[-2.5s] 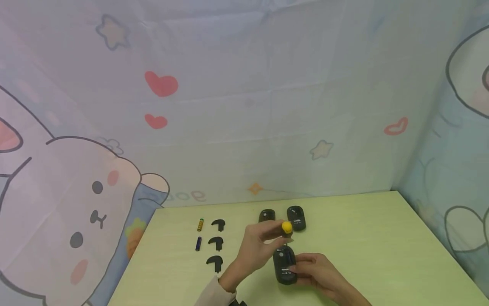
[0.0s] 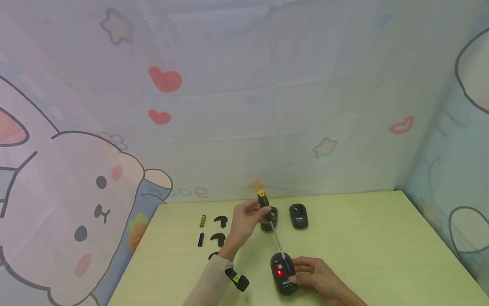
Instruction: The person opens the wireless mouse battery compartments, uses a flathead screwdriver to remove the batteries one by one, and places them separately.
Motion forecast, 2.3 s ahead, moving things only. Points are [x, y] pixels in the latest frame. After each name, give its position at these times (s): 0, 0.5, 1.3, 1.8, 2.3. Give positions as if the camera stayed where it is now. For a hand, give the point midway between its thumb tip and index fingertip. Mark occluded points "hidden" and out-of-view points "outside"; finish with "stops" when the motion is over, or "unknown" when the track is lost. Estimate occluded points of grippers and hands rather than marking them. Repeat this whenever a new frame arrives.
flathead screwdriver with black and yellow handle: [270, 221] [270, 222] [267, 219] [255, 210] [248, 212]
black wireless mouse: [283, 273] [284, 274] [285, 272] [286, 269] [291, 265]
dark blue battery: [289, 265] [289, 266] [291, 264] [292, 261] [296, 258]
left hand: [266, 201] [264, 203] [260, 201] [250, 193] [245, 194]
right hand: [284, 263] [283, 263] [287, 262] [287, 260] [291, 256]

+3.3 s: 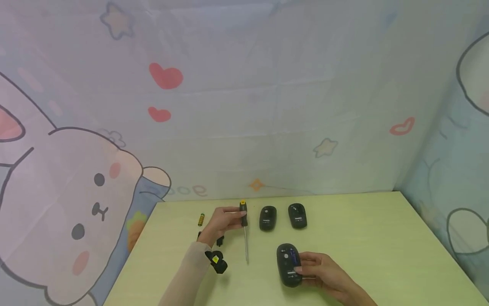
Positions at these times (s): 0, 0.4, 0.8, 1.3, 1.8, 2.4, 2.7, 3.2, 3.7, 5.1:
left hand: [242, 207] [242, 211] [242, 211] [243, 214] [242, 216] [240, 215] [241, 211] [254, 212] [276, 228] [285, 249]

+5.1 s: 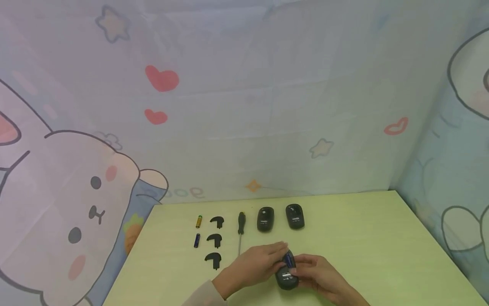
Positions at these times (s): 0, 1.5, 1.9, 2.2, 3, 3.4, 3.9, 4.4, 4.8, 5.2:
dark blue battery: [290, 260] [291, 260] [287, 252] [277, 245] [251, 240] [231, 240] [209, 245] [196, 252] [194, 258] [194, 260]
left hand: [283, 249] [289, 254] [285, 243] [276, 237] [249, 230] [230, 230] [210, 234] [197, 243] [197, 248] [196, 249]

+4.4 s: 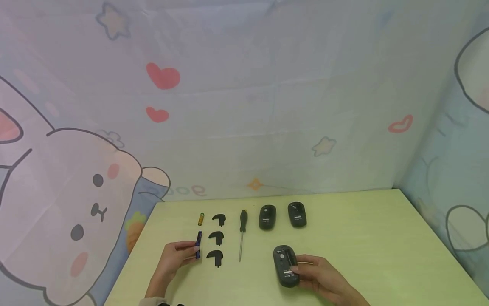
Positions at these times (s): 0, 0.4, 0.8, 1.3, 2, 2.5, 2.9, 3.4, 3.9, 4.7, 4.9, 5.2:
black wireless mouse: [286, 266] [286, 267] [286, 267] [287, 267] [286, 266] [288, 264] [291, 263] [292, 263] [300, 254] [325, 220] [328, 215] [330, 213]
left hand: [199, 241] [199, 246] [198, 247] [198, 247] [197, 246] [200, 240] [231, 236] [278, 253] [290, 246] [311, 216] [314, 213] [318, 210]
right hand: [286, 256] [286, 257] [286, 257] [287, 257] [287, 256] [287, 255] [292, 254] [292, 254] [300, 245] [325, 216] [328, 212] [330, 209]

